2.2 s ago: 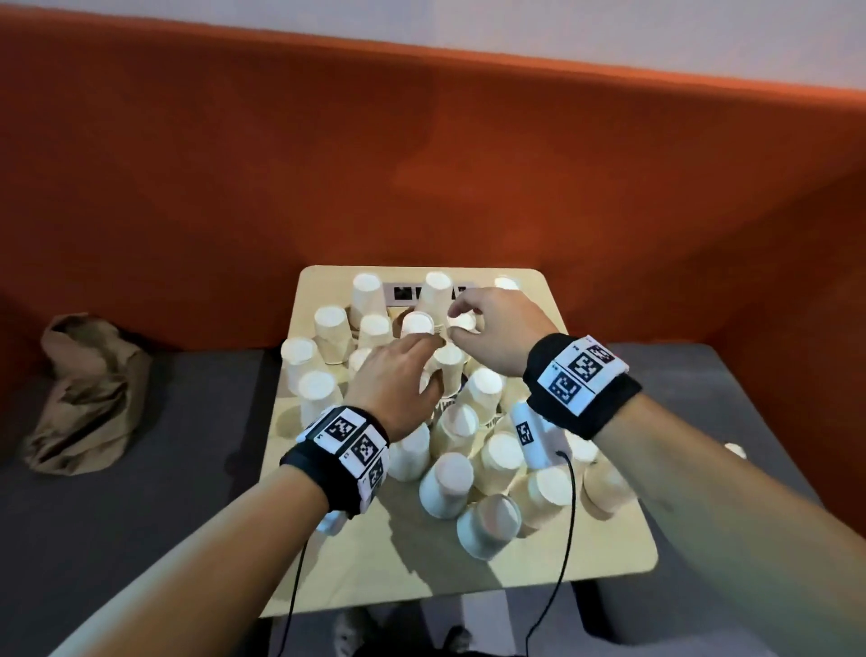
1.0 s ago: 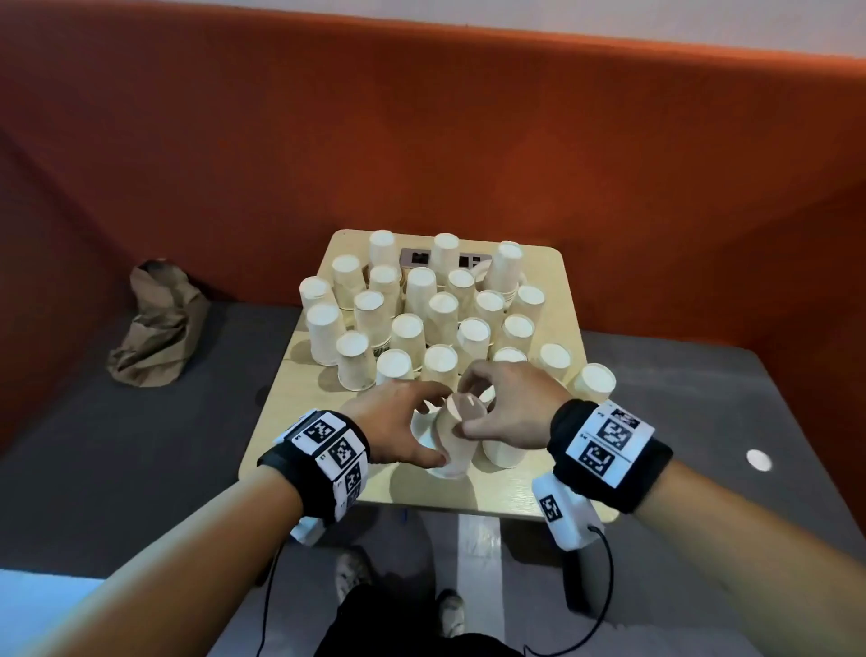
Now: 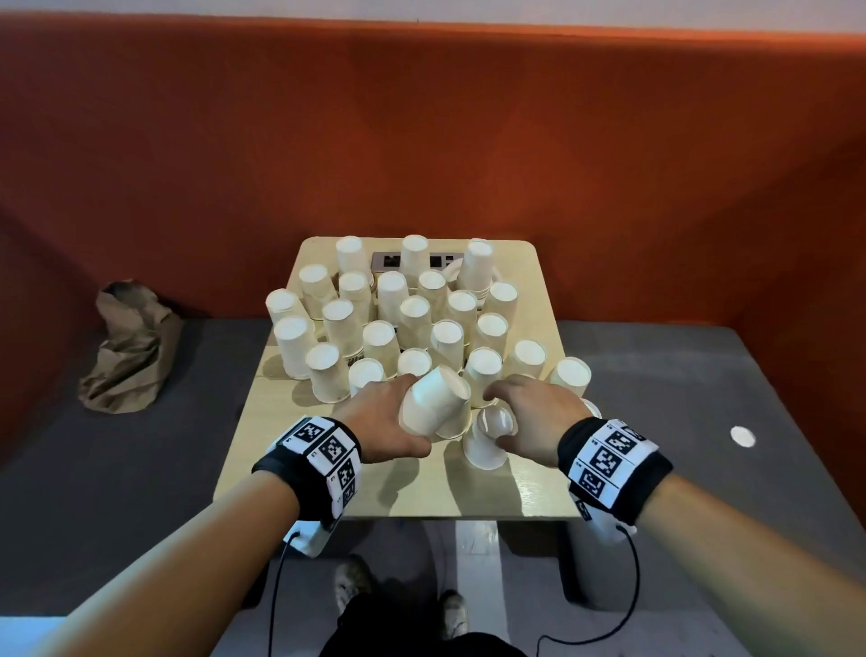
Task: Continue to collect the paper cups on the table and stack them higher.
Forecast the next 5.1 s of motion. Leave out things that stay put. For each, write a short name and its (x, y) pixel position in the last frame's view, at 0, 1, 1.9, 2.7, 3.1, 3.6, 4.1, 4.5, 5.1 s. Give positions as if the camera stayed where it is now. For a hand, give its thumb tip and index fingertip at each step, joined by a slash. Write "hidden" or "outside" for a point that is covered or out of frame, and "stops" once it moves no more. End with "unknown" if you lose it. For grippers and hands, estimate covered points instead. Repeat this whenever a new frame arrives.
white paper cup: (434, 401) (419, 372) (347, 269) hidden hidden hidden hidden hidden hidden
white paper cup: (490, 436) (479, 324) (386, 260) (321, 212) (337, 221) (347, 244) (351, 251) stops
left hand: (430, 444)/(421, 398) (423, 412)/(411, 369) (369, 312)/(319, 213) (325, 233)/(313, 205) (342, 240)/(330, 215) (350, 261)/(339, 219) (356, 235)/(349, 186) (391, 316)/(401, 293) (508, 396)/(517, 362)
right hand: (493, 434)/(486, 397) (499, 320)/(506, 283) (385, 258)/(396, 227) (362, 278)/(370, 259) (387, 298)/(394, 286) (389, 299)/(393, 288) (374, 292)/(378, 282) (387, 346)/(392, 335) (558, 396)/(567, 384)

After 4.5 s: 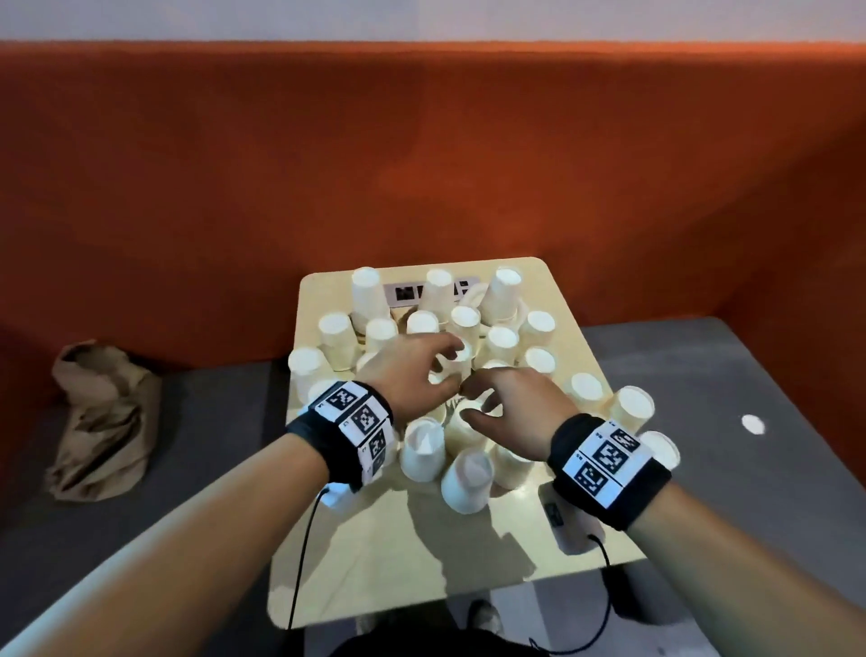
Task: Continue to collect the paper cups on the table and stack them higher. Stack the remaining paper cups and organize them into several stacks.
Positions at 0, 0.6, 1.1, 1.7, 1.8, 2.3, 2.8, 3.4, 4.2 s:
white paper cup: (658, 451) (658, 451) (660, 483) (611, 417) (573, 412) (537, 414) (533, 414) (532, 419) (516, 377)
white paper cup: (603, 447) (603, 447) (603, 447) (603, 447) (603, 447) (592, 456) (600, 462) (595, 399) (557, 357)
left hand: (459, 376)/(462, 347) (600, 449)/(595, 406) (615, 451)/(611, 413) (608, 455)/(590, 401) (578, 448)/(567, 398) (548, 451)/(529, 393) (544, 449)/(525, 393) (554, 457)/(525, 344) (565, 396)/(532, 336)
right hand: (464, 412)/(461, 396) (649, 441)/(651, 425) (658, 469)/(660, 443) (640, 407)/(646, 386) (632, 398)/(638, 393) (602, 453)/(580, 426) (623, 460)/(610, 444) (636, 389)/(631, 365) (590, 344)/(596, 316)

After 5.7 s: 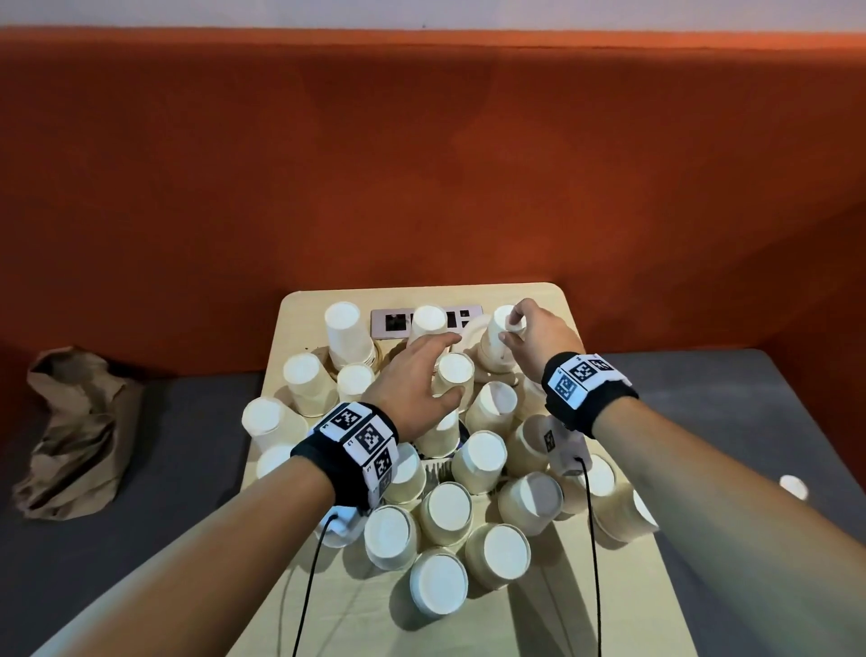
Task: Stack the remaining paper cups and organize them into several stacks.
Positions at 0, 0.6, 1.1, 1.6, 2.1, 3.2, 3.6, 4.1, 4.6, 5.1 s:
white paper cup: (626, 515) (626, 515) (649, 546) (595, 559) (533, 501) (344, 548) (333, 564) (326, 570) (385, 584) (388, 581)
white paper cup: (438, 584) (438, 584) (438, 584) (438, 584) (438, 584) (438, 575) (419, 583) (468, 506) (474, 475) (442, 503)
left hand: (461, 385)/(458, 332) (548, 437)/(548, 379) (574, 530)/(569, 473) (616, 635)/(590, 520) (543, 569)/(526, 511) (387, 597)/(336, 541) (381, 611)/(322, 546) (335, 590)/(302, 557) outside/(362, 523) (428, 625)/(349, 497)
right hand: (507, 330)/(516, 322) (598, 414)/(595, 395) (660, 544)/(652, 500) (618, 594)/(605, 517) (600, 584)/(600, 500) (439, 609)/(434, 557) (433, 625)/(405, 565) (499, 549)/(508, 496) (535, 497)/(539, 463) (502, 507)/(506, 497)

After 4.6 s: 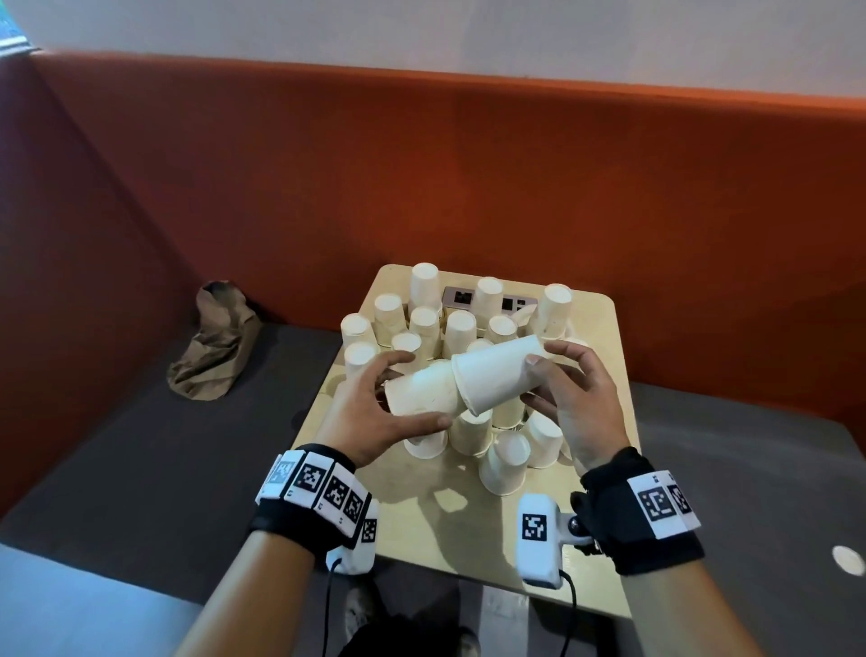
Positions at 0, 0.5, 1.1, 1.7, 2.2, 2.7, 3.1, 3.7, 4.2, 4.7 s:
white paper cup: (498, 374) (469, 374) (441, 340) (457, 291) (493, 270) (493, 280) (481, 299) stops
left hand: (450, 424)/(416, 355) (446, 385)/(414, 322) (431, 365)/(415, 332) (437, 311)/(443, 268) (449, 317)/(452, 286) (433, 322)/(435, 296) (430, 323)/(432, 302) (445, 340)/(451, 319) (478, 395)/(483, 374) (477, 464)/(477, 418)
right hand: (534, 360)/(542, 346) (509, 358)/(514, 356) (443, 337)/(464, 316) (426, 283)/(457, 262) (480, 265)/(502, 255) (484, 270)/(501, 263) (479, 291)/(489, 284) (472, 312)/(480, 306) (490, 427)/(506, 411) (493, 459)/(511, 430)

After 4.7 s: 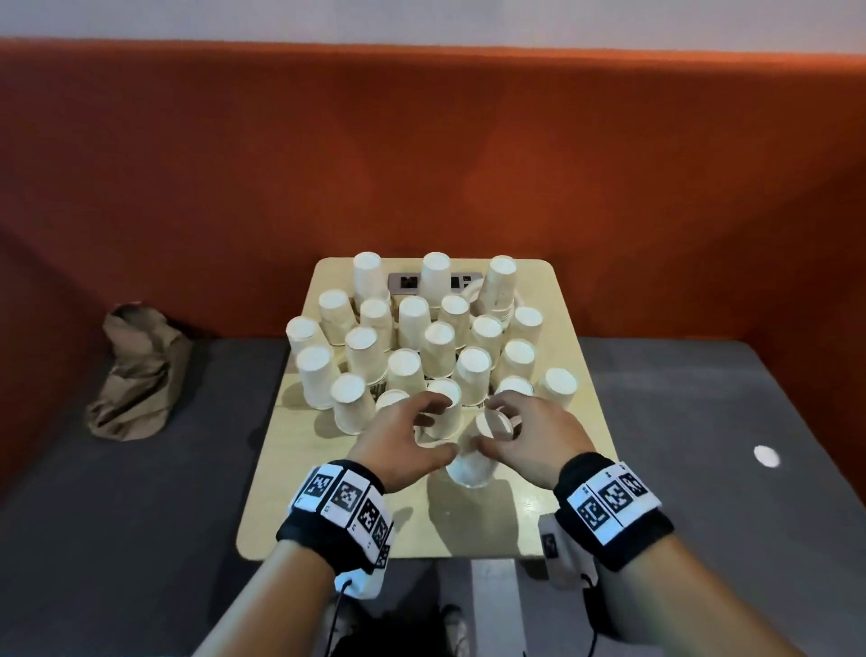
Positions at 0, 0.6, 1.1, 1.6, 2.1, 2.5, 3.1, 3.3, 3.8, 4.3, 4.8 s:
white paper cup: (479, 448) (441, 419) (425, 401) (420, 388) (419, 391) (424, 395) (406, 413) (401, 418) (393, 379) hidden hidden
white paper cup: (513, 393) (513, 393) (506, 412) (511, 429) (519, 438) (512, 444) (461, 386) (449, 398) (430, 370) (360, 277) (347, 235)
left hand: (458, 448)/(449, 403) (455, 458)/(438, 416) (437, 434)/(418, 392) (436, 425)/(412, 383) (436, 427)/(412, 387) (437, 430)/(416, 394) (413, 455)/(402, 404) (437, 453)/(408, 375) (444, 407)/(407, 321) (374, 313)/(362, 266) (351, 267)/(344, 230)
right hand: (473, 440)/(484, 408) (478, 390)/(486, 394) (504, 409)/(502, 382) (516, 422)/(508, 384) (517, 436)/(521, 395) (512, 445)/(505, 403) (491, 371)/(492, 347) (476, 381)/(477, 360) (445, 366)/(452, 332) (380, 297)/(375, 264) (385, 324)/(386, 301)

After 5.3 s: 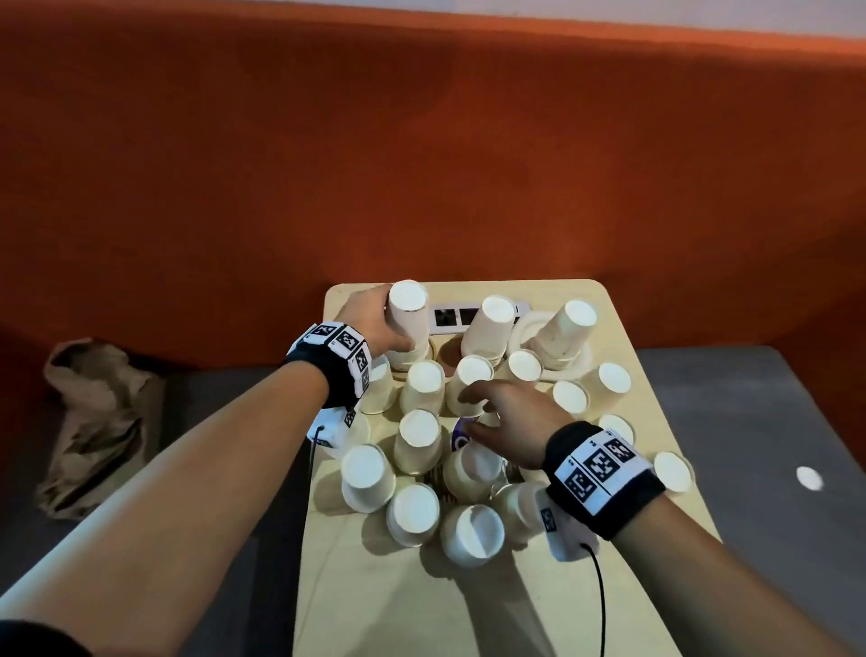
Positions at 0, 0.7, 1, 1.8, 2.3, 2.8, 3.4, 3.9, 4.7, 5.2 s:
white paper cup: (407, 314) (411, 332) stops
white paper cup: (521, 511) (521, 511) (521, 511) (511, 506) (520, 502) (559, 496) (517, 485) (508, 486) (507, 481) (521, 501)
white paper cup: (671, 473) (671, 473) (671, 473) (671, 473) (671, 473) (671, 473) (671, 473) (651, 495) (673, 498) (633, 527)
left hand: (414, 348)/(404, 301) (405, 350)/(389, 281) (473, 343)/(452, 284) (516, 513)/(512, 480) (518, 517)/(520, 483) (587, 591)/(546, 478) (578, 589)/(531, 517) (569, 593)/(517, 518) (564, 582)/(511, 518) (626, 630)/(548, 458)
right hand: (463, 421)/(461, 395) (473, 425)/(468, 399) (494, 447)/(486, 418) (554, 531)/(532, 513) (569, 525)/(562, 526) (633, 535)/(648, 550) (667, 525)/(687, 487) (661, 489)/(653, 437) (714, 469)/(710, 466) (684, 498)/(655, 475)

